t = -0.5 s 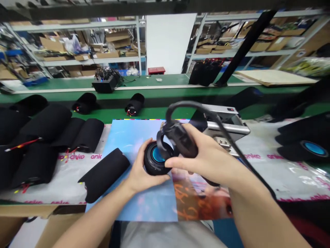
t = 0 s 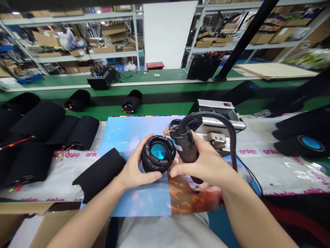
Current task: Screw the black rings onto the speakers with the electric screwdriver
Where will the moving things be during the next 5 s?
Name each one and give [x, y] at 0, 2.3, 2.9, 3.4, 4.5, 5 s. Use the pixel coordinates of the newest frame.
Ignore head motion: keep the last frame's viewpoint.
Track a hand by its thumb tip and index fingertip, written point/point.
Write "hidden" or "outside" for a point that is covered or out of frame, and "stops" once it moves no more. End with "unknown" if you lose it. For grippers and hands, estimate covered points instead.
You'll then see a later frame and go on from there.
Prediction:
black electric screwdriver: [187, 148] [191, 161] [190, 155] [193, 147] [184, 148] [185, 145]
black plastic ring: [159, 152] [162, 158] stops
left hand: [160, 176]/[151, 135] [176, 185]/[152, 134] [175, 181]/[155, 140] [175, 184]/[151, 136] [175, 186]/[156, 138] [175, 186]/[153, 138]
right hand: [166, 171]/[167, 136] [166, 171]/[167, 144] [165, 172]/[172, 146] [168, 169]/[169, 138] [173, 165]/[175, 148] [171, 167]/[164, 140]

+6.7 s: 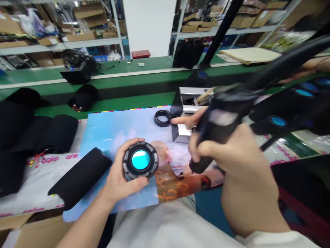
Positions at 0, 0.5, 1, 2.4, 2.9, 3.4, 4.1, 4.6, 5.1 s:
black electric screwdriver: [219, 127] outside [260, 85] [253, 98] [181, 151] [179, 153] stops
black cylindrical speaker with blue end: [141, 162] [154, 156] [157, 153] [155, 154] [155, 153] [155, 154] [154, 153] [152, 154] [152, 154]
black plastic ring: [140, 161] [152, 154] [155, 151] [154, 151] [155, 150] [154, 151] [154, 151] stops
left hand: [150, 185]/[139, 143] [159, 168]/[148, 136] [158, 180]/[153, 133] [157, 181]/[149, 133] [157, 176]/[152, 132] [158, 173]/[163, 135] [161, 172]/[160, 136] [166, 171]/[155, 134] [164, 174]/[153, 137]

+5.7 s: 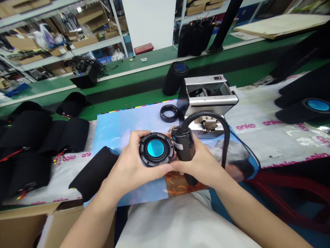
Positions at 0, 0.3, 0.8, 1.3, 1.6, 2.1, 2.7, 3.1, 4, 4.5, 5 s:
black electric screwdriver: [185, 148] [184, 148] [184, 149] [184, 149] [183, 150] [183, 151] hidden hidden [178, 147] stops
black cylindrical speaker with blue end: [156, 151] [155, 150] [155, 151] [155, 152] [155, 154] [155, 154] [154, 161] [155, 159] [152, 156] stops
black plastic ring: [156, 149] [155, 148] [155, 150] [155, 151] [155, 152] [155, 151] [154, 157] [155, 153] [152, 150] stops
left hand: [173, 165]/[150, 136] [169, 164]/[151, 133] [169, 164]/[152, 134] [171, 166]/[151, 135] [171, 170]/[150, 136] [172, 170]/[151, 139] [165, 187]/[159, 142] [161, 179]/[160, 139] [159, 181]/[157, 136] [163, 175]/[156, 136] [164, 185]/[158, 137]

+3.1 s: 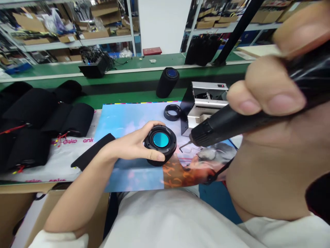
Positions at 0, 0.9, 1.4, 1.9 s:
black electric screwdriver: [268, 102] [181, 139] stops

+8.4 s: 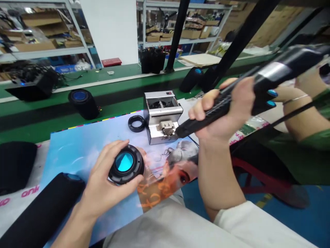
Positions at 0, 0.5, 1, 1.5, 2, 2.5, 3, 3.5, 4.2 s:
black electric screwdriver: [242, 93] [212, 75] [189, 87] [198, 85] [177, 73] [144, 54] [123, 63] [129, 69] [203, 81]
black cylindrical speaker with blue end: [127, 166] [138, 157] [138, 158] [137, 157] [136, 158] [136, 158] [137, 160] stops
black plastic ring: [125, 163] [137, 154] [138, 155] [137, 154] [136, 155] [136, 156] [137, 157] stops
left hand: [136, 168]/[130, 141] [151, 169]/[139, 138] [150, 169]/[136, 138] [148, 165]/[137, 139] [151, 170]/[129, 132] [152, 173]/[126, 132] [153, 175]/[127, 134] [152, 173]/[128, 135] [151, 173]/[136, 140]
right hand: [252, 71]/[222, 90] [217, 75]/[189, 90] [195, 78]/[177, 96] [196, 83]/[181, 96] unknown

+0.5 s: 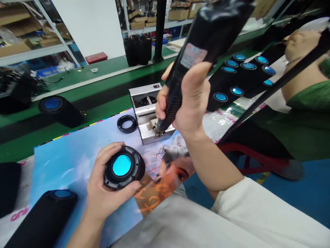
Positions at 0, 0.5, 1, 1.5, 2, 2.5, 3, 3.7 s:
black electric screwdriver: [193, 62] [169, 81] [177, 78] [143, 67] hidden hidden hidden [183, 73]
left hand: [141, 179]/[122, 148] [139, 181]/[120, 146] [137, 176]/[121, 147] [140, 182]/[110, 142] [141, 185]/[107, 142] [142, 188]/[109, 145] [141, 185]/[109, 146] [140, 185]/[119, 150]
right hand: [197, 63]/[170, 85] [170, 70]/[159, 93] [168, 79]/[163, 93] unknown

